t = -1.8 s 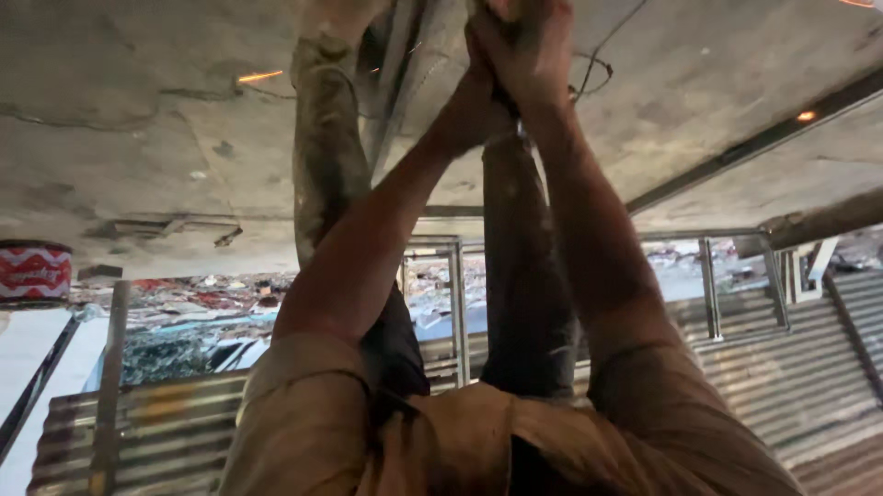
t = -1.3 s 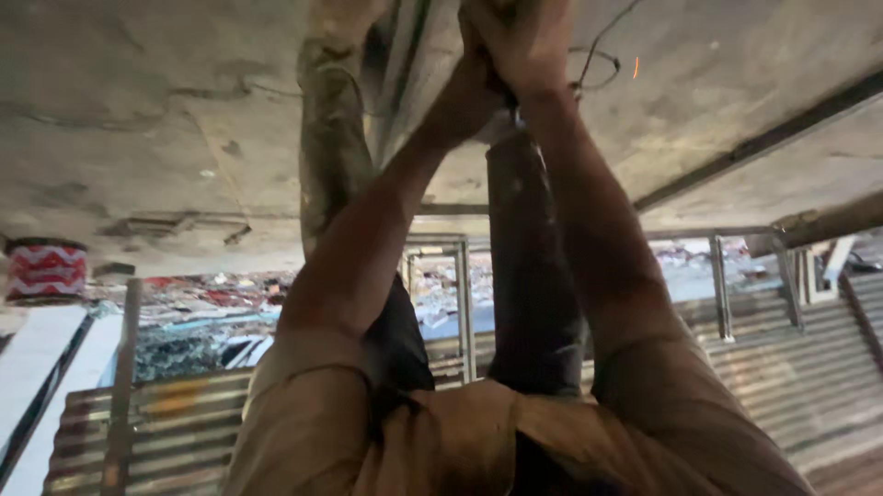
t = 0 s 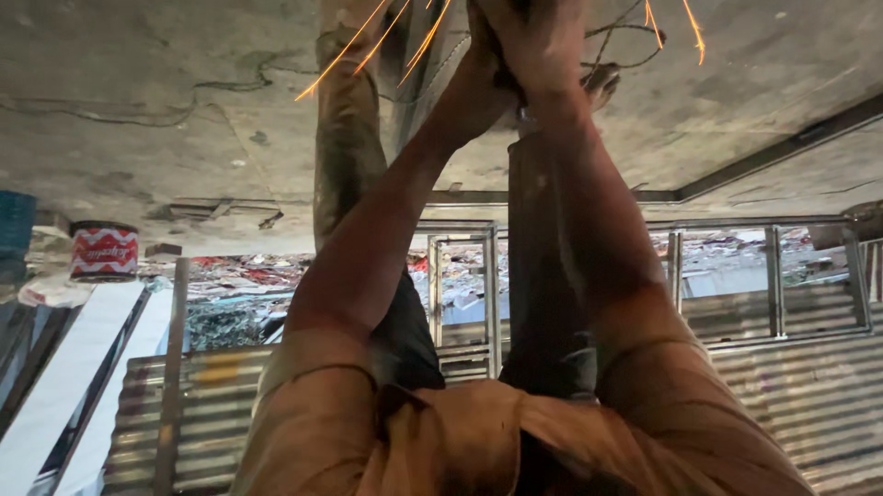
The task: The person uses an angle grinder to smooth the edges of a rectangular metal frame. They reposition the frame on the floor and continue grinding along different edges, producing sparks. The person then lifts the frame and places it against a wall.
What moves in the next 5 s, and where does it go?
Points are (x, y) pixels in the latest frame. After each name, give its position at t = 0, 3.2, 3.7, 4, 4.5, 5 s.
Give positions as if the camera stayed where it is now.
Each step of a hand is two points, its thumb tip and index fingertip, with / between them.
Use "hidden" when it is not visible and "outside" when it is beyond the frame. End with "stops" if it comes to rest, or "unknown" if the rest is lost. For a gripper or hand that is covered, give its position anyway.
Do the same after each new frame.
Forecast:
yellow and black angle grinder: (508, 48) (445, 16) (427, 28) (433, 19) (643, 105) (660, 149)
left hand: (523, 91)/(498, 2) (499, 92)/(500, 49) (457, 87)/(465, 58) (487, 86)/(475, 96) (582, 208)/(605, 110) (566, 215)/(608, 196)

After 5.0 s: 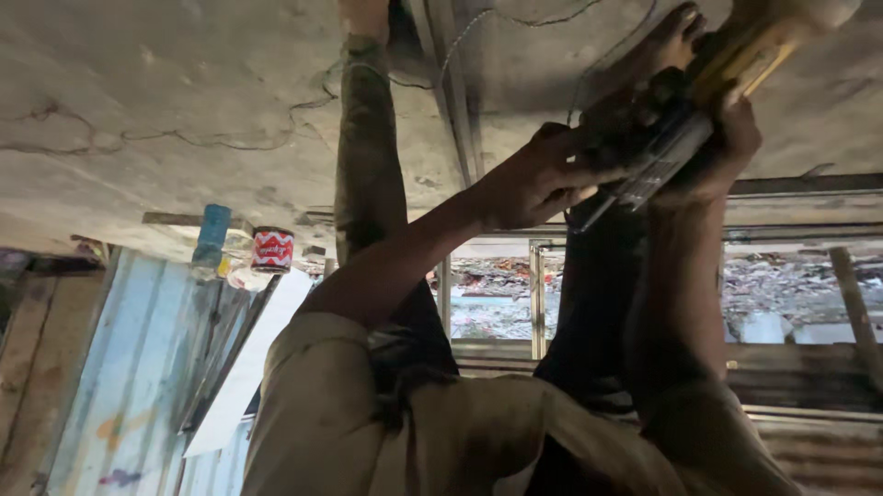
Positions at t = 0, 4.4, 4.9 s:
yellow and black angle grinder: (717, 83) outside outside
rectangular metal frame: (453, 96) hidden outside

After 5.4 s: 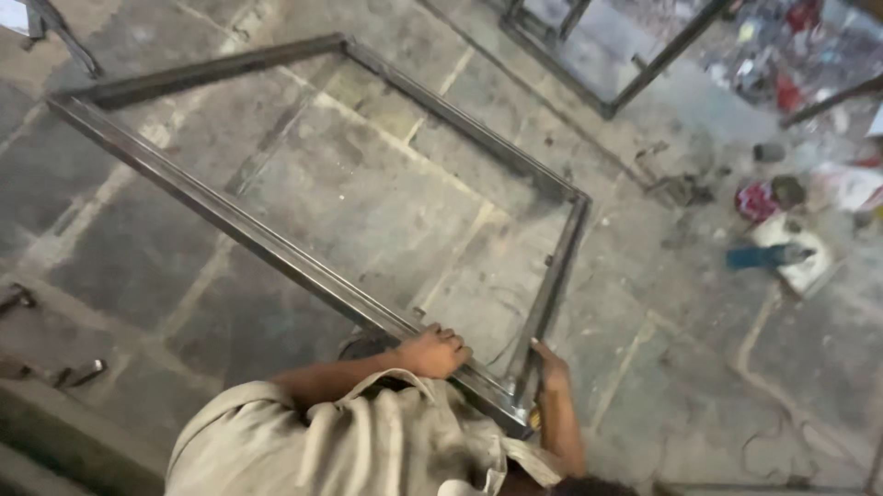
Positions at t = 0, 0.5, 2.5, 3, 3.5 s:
rectangular metal frame: (331, 220) (421, 174) hidden hidden hidden
dark safety glasses: (489, 325) (559, 282) hidden hidden hidden
left hand: (456, 371)/(462, 351) (522, 287)/(504, 218) (261, 113)/(247, 112) unknown
right hand: (535, 337)/(526, 341) (566, 288)/(570, 255) unknown

